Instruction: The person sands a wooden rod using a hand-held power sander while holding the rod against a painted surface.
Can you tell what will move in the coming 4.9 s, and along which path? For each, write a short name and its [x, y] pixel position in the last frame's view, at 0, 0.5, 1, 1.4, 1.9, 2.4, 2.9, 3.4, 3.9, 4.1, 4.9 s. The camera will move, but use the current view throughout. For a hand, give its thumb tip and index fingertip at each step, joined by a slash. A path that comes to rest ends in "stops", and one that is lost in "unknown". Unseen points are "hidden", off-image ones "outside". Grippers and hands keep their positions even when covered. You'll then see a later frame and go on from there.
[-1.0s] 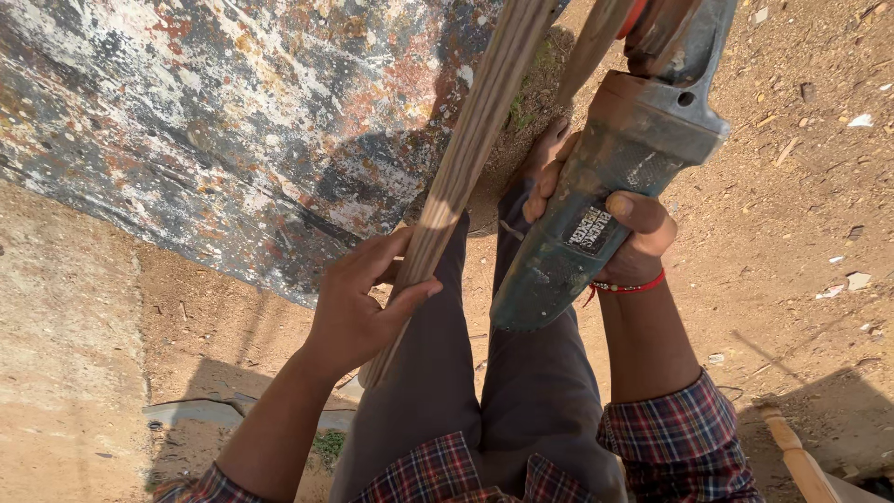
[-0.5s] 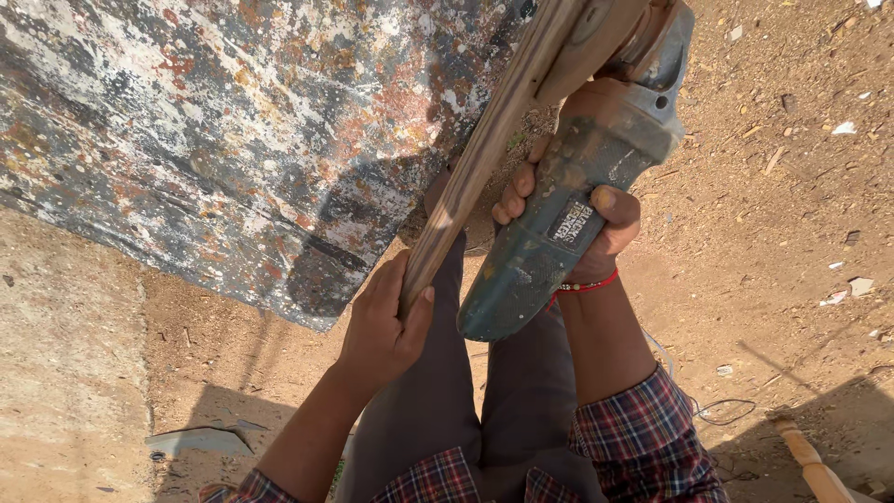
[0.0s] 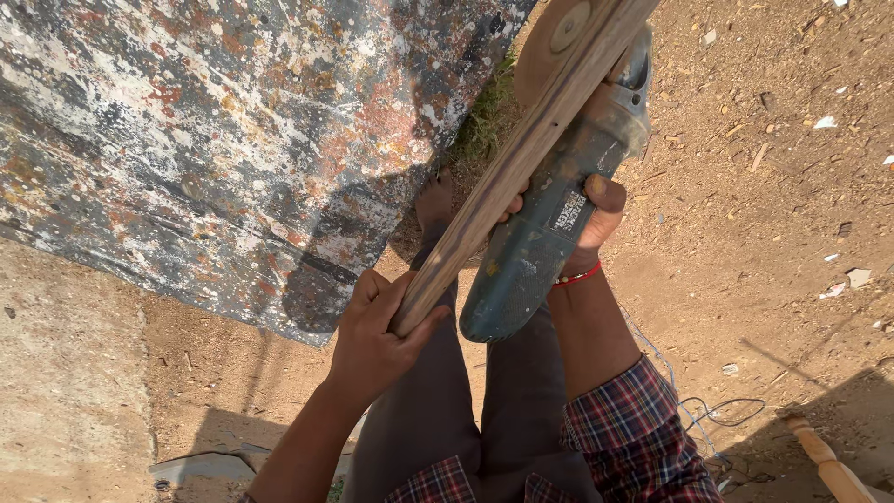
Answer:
wooden rod: [503, 182] [468, 178] [480, 180] [448, 178] [444, 181] [441, 187] [471, 188] [429, 185] [416, 191] stops
hand-held power sander: [566, 182] [564, 178] [556, 179] [554, 174] [568, 160] [565, 154] [551, 165] [544, 166] [541, 168] [538, 163] [527, 168]
left hand: [445, 315]/[418, 270] [425, 308]/[407, 262] [443, 306]/[421, 269] [425, 298]/[398, 257] [403, 312]/[387, 271] [406, 320]/[384, 280] [407, 319]/[396, 269] [398, 314]/[395, 271] [412, 312]/[387, 268] [406, 314]/[392, 277] [406, 306]/[376, 281]
right hand: [599, 181]/[541, 155] [600, 189]/[524, 163] [589, 185]/[519, 163] [592, 182]/[516, 163] [607, 169]/[527, 148] [606, 159]/[527, 139] [587, 156]/[521, 148] [589, 170]/[509, 153] [580, 173]/[500, 162] [577, 166]/[497, 157] [569, 170]/[491, 165]

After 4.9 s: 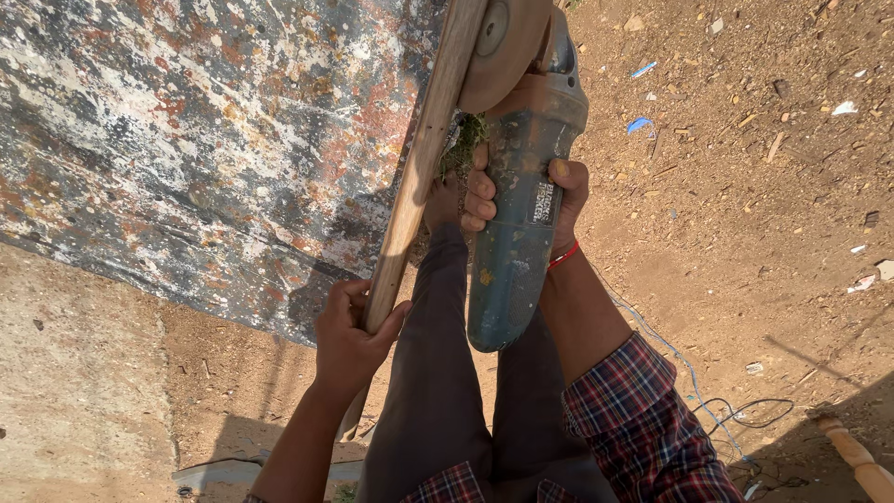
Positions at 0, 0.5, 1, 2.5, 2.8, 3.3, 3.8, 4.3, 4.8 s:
wooden rod: [413, 193] [408, 194] [408, 205] [391, 198] [383, 196] [382, 179] [401, 187] [420, 211] [423, 220]
hand-held power sander: [522, 165] [522, 161] [523, 160] [494, 165] [509, 181] [523, 198] [541, 189] [551, 183] [596, 145]
left hand: [407, 306]/[377, 282] [389, 302]/[386, 277] [368, 303]/[406, 306] [386, 256]/[359, 227] [356, 250]/[339, 229] [374, 222]/[343, 195] [390, 228]/[367, 239] [408, 273]/[390, 277] [387, 327]/[393, 319]
right hand: [564, 165]/[486, 163] [565, 161]/[485, 159] [562, 154]/[480, 150] [476, 221]/[483, 180] [498, 240]/[518, 187] [514, 262]/[533, 209] [528, 256]/[533, 210] [532, 251]/[537, 201] [569, 197]/[569, 161]

